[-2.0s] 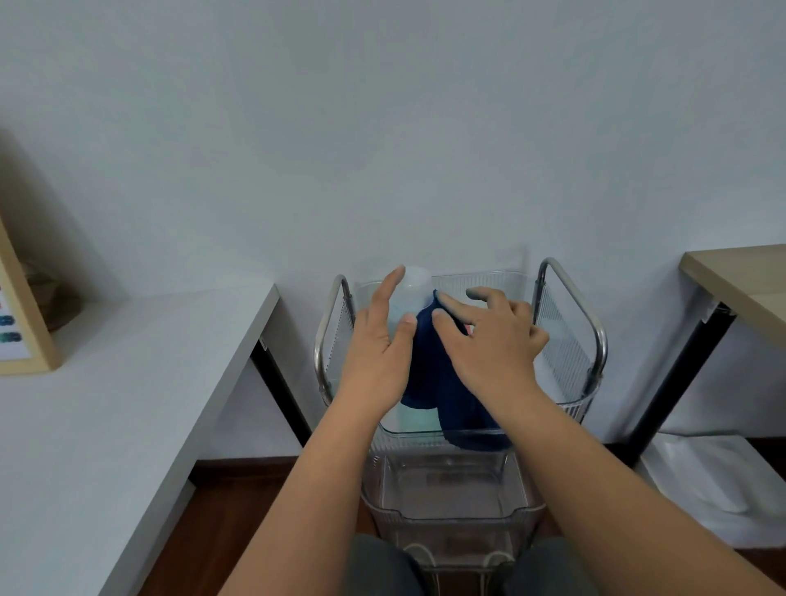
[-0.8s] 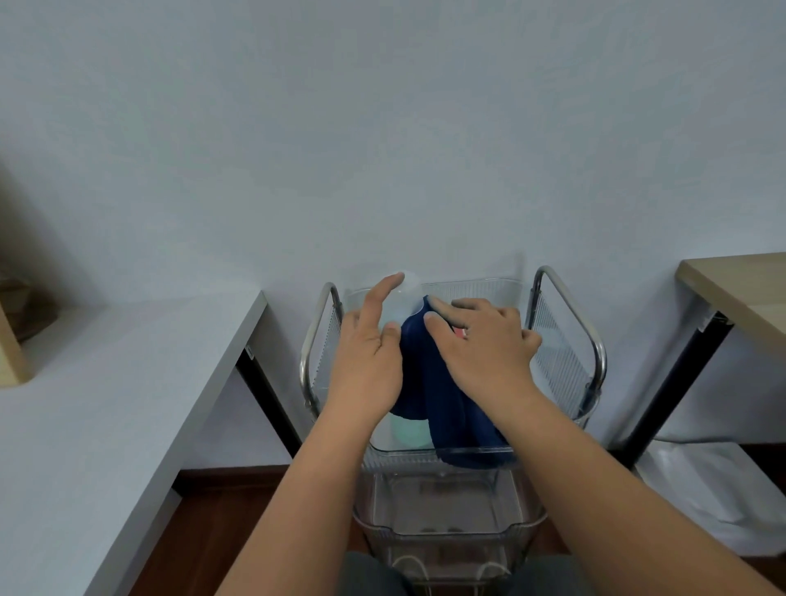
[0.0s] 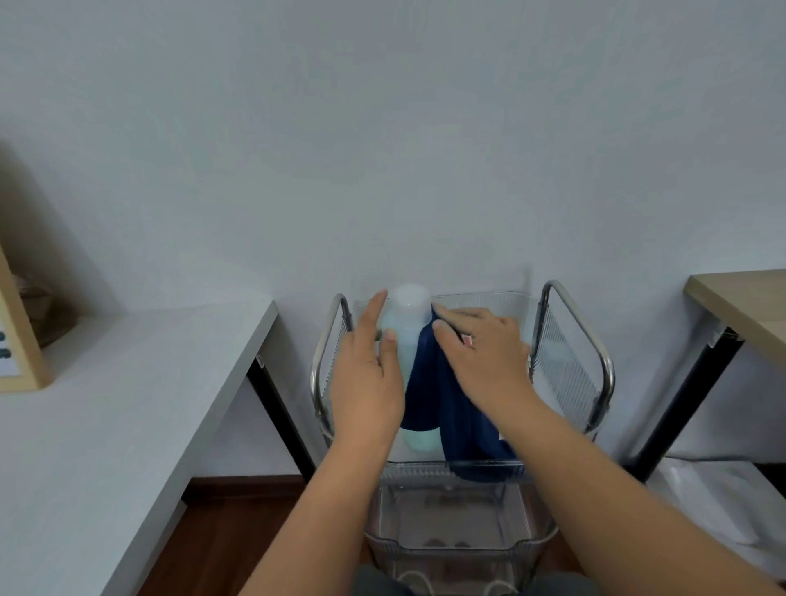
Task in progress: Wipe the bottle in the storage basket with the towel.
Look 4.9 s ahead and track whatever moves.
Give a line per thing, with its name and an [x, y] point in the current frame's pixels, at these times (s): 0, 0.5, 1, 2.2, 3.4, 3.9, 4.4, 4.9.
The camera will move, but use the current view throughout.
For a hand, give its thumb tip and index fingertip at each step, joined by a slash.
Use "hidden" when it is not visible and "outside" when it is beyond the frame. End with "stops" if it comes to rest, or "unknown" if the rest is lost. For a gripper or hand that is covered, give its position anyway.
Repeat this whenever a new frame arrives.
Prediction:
dark blue towel: [450, 399] [451, 402] [463, 397] [462, 399] [467, 395] stops
translucent bottle of green liquid: [409, 359] [423, 343] [423, 365] [425, 357] [436, 352] [439, 351] [433, 343] [441, 351]
left hand: [391, 326]/[387, 285] [411, 328]/[422, 276] [410, 326]/[421, 272] [416, 317]/[408, 268] [433, 316]/[408, 273] [424, 319]/[400, 275] [466, 330]/[410, 289] [452, 340]/[415, 286]
right hand: [439, 318]/[431, 303] [451, 325]/[442, 306] [454, 304]/[430, 296] [449, 308]/[427, 297] [460, 312]/[453, 287] [465, 311]/[451, 290] [463, 311]/[456, 288] [466, 296]/[448, 285]

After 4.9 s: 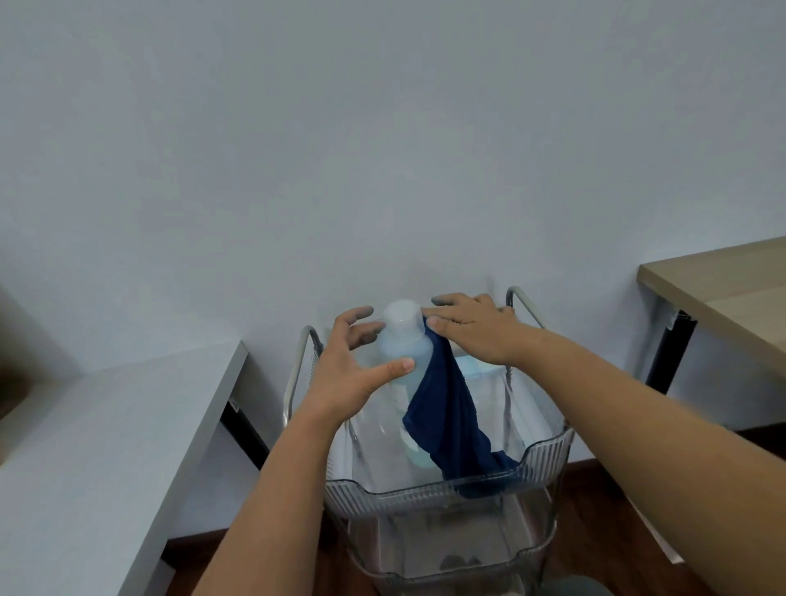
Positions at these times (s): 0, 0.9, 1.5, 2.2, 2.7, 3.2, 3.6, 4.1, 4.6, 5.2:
dark blue towel: [447, 412] [451, 409] [449, 412] [454, 413] [446, 415] [441, 446] [385, 434] [438, 444] [385, 410] [388, 410]
translucent bottle of green liquid: [409, 375] [413, 377] [413, 376] [413, 377] [398, 380] [361, 384] [345, 388] [354, 399] [323, 353] [311, 318]
left hand: [417, 364]/[377, 312] [401, 309]/[388, 293] [438, 319]/[403, 303] [430, 326]/[398, 294] [399, 330]/[392, 294] [360, 339]/[343, 312] [360, 359]/[328, 312] [380, 369]/[338, 347] [305, 311]/[267, 301] [308, 300]/[282, 278]
right hand: [428, 316]/[410, 307] [432, 314]/[431, 330] [428, 316]/[422, 329] [425, 314]/[426, 336] [422, 318]/[425, 347] [368, 408]/[389, 365] [377, 346]/[349, 332] [369, 419]/[372, 370] [380, 398]/[389, 340] [331, 342]/[333, 262]

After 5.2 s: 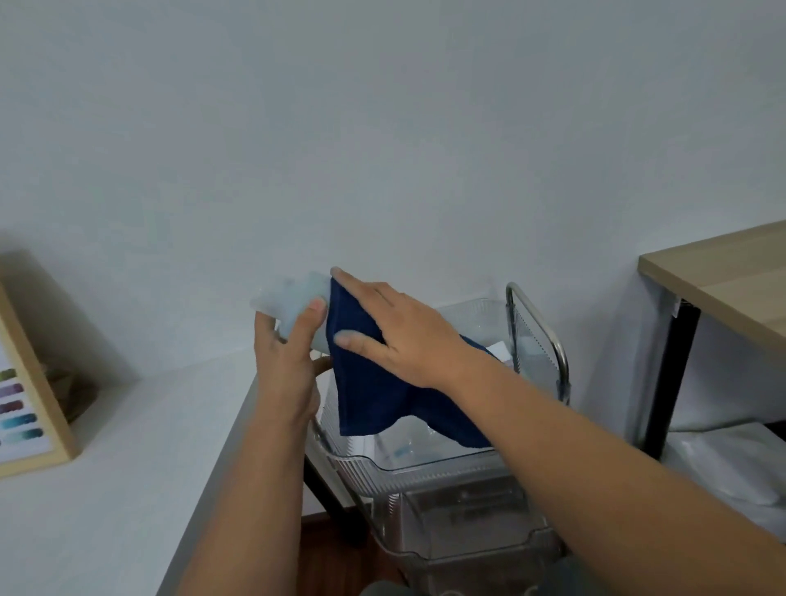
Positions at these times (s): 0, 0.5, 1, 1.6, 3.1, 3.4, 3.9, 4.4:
dark blue towel: [387, 387] [441, 369] [415, 423] [436, 401] [437, 353] [428, 387] [426, 415] [421, 423]
translucent bottle of green liquid: [322, 313] [354, 313] [359, 324] [352, 335] [332, 320] [328, 333] [304, 339] [318, 318]
left hand: [317, 298]/[298, 282] [325, 277]/[298, 279] [376, 322]/[356, 272] [333, 308]/[292, 281] [320, 310]/[278, 293] [309, 321]/[267, 310] [277, 325]/[257, 305] [318, 320]/[255, 291]
right hand: [338, 332]/[338, 267] [416, 367]/[427, 285] [372, 386]/[381, 278] [414, 395]/[424, 315] [411, 319]/[439, 278] [415, 319]/[416, 303] [377, 376]/[388, 316] [388, 391]/[416, 327]

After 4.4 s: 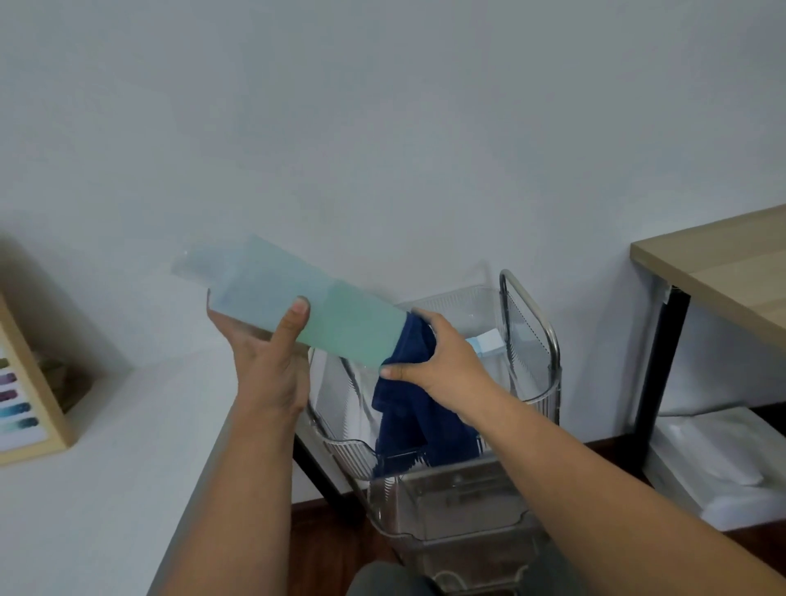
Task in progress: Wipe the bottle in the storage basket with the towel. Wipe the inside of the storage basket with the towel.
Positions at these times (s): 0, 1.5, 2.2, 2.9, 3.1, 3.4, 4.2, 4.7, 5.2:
dark blue towel: [411, 406] [448, 372] [428, 361] [414, 319] [408, 337] [431, 410] [431, 424] [408, 433] [445, 427]
translucent bottle of green liquid: [307, 301] [352, 351] [346, 347] stops
left hand: [308, 304]/[245, 276] [361, 320]/[288, 293] [397, 293]/[405, 289] [340, 259]/[342, 255] [335, 315]/[336, 311] [359, 396]/[366, 392] [315, 329]/[311, 324] [318, 346]/[297, 320] [318, 352]/[310, 328]
right hand: [378, 374]/[406, 312] [442, 327]/[441, 321] [468, 330]/[452, 320] [486, 242]/[483, 234] [495, 275]/[488, 264] [507, 353]/[494, 356] [422, 398]/[485, 373] [419, 445]/[400, 429] [451, 423]/[451, 407]

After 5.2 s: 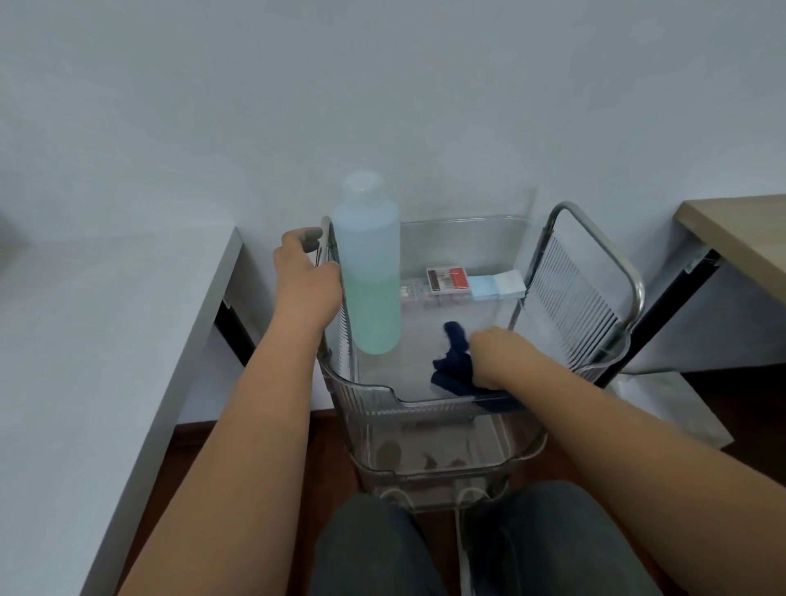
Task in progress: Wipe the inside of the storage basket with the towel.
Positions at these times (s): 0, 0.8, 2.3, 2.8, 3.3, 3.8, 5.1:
dark blue towel: [459, 371] [422, 384] [408, 372] [448, 357] [518, 360] [408, 392] [404, 395]
right hand: [470, 369]/[466, 350] [424, 372]/[395, 367] [421, 378]/[410, 347] [439, 343]/[437, 331] [508, 333]/[518, 321] [399, 376]/[408, 362] [388, 374]/[392, 366]

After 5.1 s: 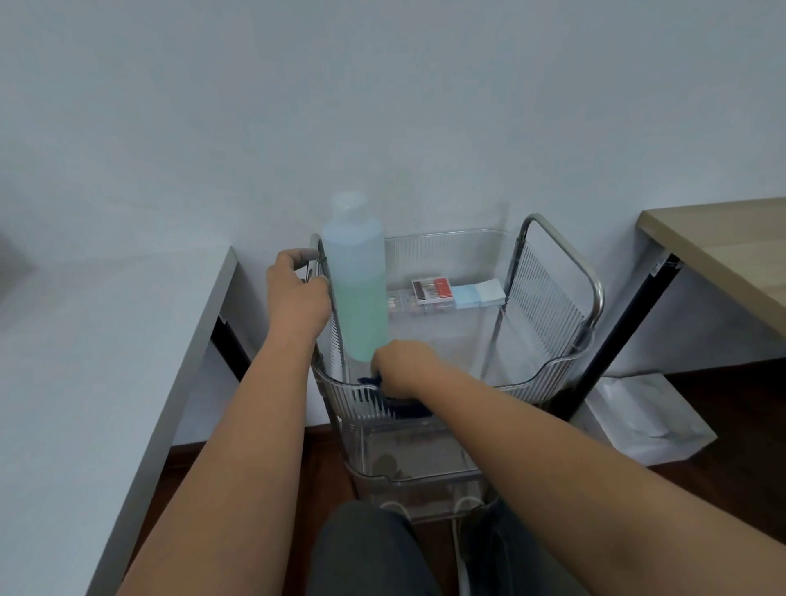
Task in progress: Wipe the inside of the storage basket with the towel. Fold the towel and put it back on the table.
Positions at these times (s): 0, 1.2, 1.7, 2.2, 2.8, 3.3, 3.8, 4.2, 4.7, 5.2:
dark blue towel: [399, 402] [447, 388] [420, 354] [517, 363] [409, 374] [435, 377] [478, 360] [331, 334] [245, 586] [31, 545]
left hand: [315, 284]/[313, 257] [317, 281]/[315, 255] [319, 282]/[319, 255] [320, 281]/[314, 252] [323, 293]/[316, 264] [441, 350]/[438, 318] [424, 281]/[422, 285] [310, 70]/[317, 50] outside unknown
right hand: [382, 381]/[386, 375] [450, 381]/[426, 384] [413, 345]/[405, 341] [500, 337]/[504, 332] [410, 376]/[398, 338] [448, 363]/[446, 349] [488, 296]/[467, 287] [392, 270]/[344, 205] outside unknown

